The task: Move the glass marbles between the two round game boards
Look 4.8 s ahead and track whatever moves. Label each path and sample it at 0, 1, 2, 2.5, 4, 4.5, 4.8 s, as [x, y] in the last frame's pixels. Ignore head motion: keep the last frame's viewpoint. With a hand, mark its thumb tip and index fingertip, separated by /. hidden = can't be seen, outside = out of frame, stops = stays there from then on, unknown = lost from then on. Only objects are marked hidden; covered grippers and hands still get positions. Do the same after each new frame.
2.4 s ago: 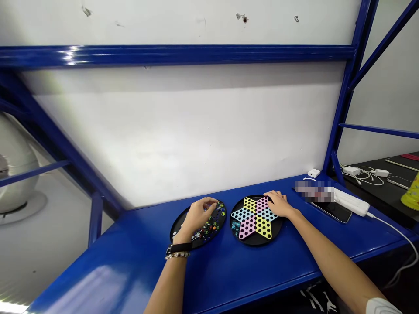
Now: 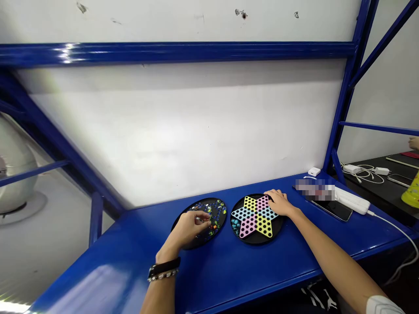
red glass marble: [209, 221] [241, 204] hidden hidden hidden hidden hidden
red glass marble: hidden hidden [214, 226] [219, 206] hidden hidden hidden
left hand: [212, 222]/[212, 220] [206, 229]/[208, 222] [212, 227]/[212, 227] [221, 206]/[222, 208] [180, 212]/[187, 206] [195, 212]/[203, 207] [196, 209]/[204, 202]

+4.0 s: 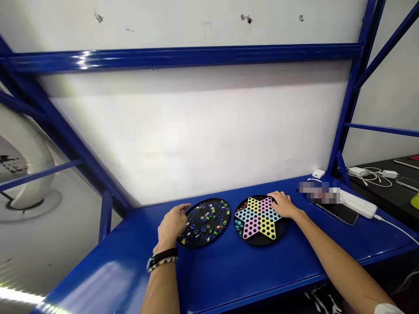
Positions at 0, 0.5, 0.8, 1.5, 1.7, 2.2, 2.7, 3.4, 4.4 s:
red glass marble: hidden hidden hidden hidden [190, 201] [181, 221] [182, 222] [236, 202] hidden
left hand: [185, 212]/[191, 206] [199, 212]/[207, 207] [200, 209]/[208, 202] [204, 205]/[207, 203] [192, 201]/[192, 206] [183, 223]/[183, 222] [183, 222]/[183, 221] [237, 202]/[238, 200] [206, 210]/[208, 207]

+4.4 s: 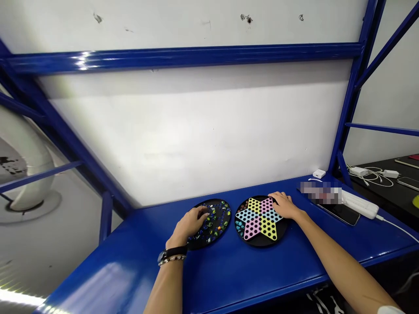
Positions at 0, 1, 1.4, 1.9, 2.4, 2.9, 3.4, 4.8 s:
dark blue glass marbles: hidden [207, 222] [206, 222] [256, 232] hidden hidden hidden hidden
left hand: [207, 211]/[209, 207] [207, 224]/[205, 221] [206, 226]/[205, 224] [255, 234]/[257, 232] [192, 227]/[197, 221] [192, 238]/[198, 231] [202, 232]/[205, 229] [222, 206]/[225, 204]

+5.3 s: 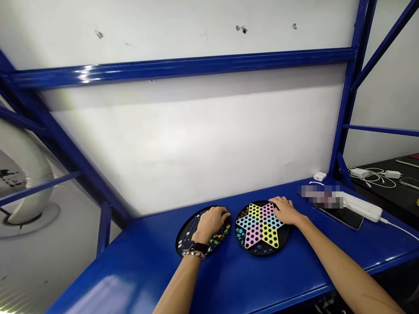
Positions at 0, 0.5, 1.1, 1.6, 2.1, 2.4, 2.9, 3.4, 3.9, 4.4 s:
dark blue glass marbles: [227, 215] [260, 243] hidden hidden hidden hidden hidden hidden hidden hidden
left hand: [228, 213]/[228, 214] [262, 244]/[266, 244] [214, 219]/[216, 215] [218, 242]/[220, 236] [202, 220]/[204, 218] [209, 228]/[214, 224] [211, 220]/[215, 214] [220, 220]/[223, 214] [216, 215]/[217, 208] [217, 211]/[218, 210]

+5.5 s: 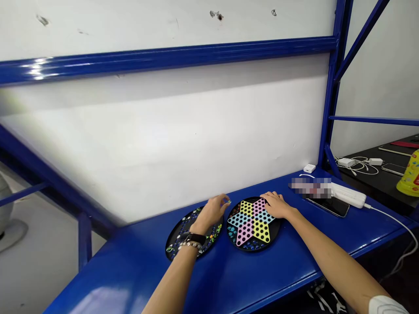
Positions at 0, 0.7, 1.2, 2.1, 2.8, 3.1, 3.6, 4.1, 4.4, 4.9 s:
yellow glass marbles: hidden hidden [216, 215] [219, 226] [253, 200] hidden hidden hidden hidden hidden
yellow glass marble: hidden hidden hidden hidden hidden hidden [188, 242] [246, 201] hidden hidden
left hand: [228, 203]/[230, 201] [233, 198]/[236, 196] [218, 215]/[218, 216] [221, 227]/[221, 229] [254, 198]/[258, 200] [216, 209]/[220, 207] [188, 242]/[189, 244] [247, 199]/[250, 199] [226, 202]/[231, 201] [202, 230]/[203, 230]

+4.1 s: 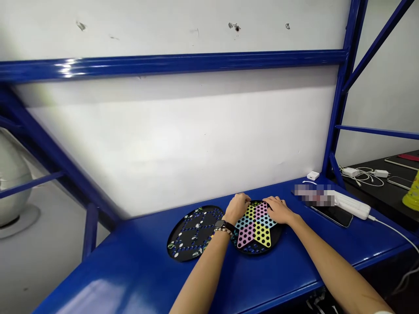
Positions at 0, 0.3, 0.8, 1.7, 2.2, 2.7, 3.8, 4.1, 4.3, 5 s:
white glass marbles: hidden hidden [201, 228] [220, 232] [269, 208] hidden hidden hidden hidden hidden
left hand: [249, 201]/[252, 202] [229, 203]/[233, 202] [204, 229]/[204, 230] [222, 233]/[222, 232] [270, 209]/[275, 208] [197, 230]/[198, 222] [275, 210]/[277, 211] [242, 206]/[246, 204] [199, 212]/[199, 206] [199, 211]/[199, 209]
right hand: [269, 207]/[262, 200] [269, 208]/[262, 200] [270, 208]/[262, 200] [269, 209]/[262, 200] [275, 194]/[270, 193] [271, 197]/[268, 197] [273, 190]/[270, 194] [267, 196]/[266, 203] [264, 201]/[261, 203] [268, 209]/[270, 211]

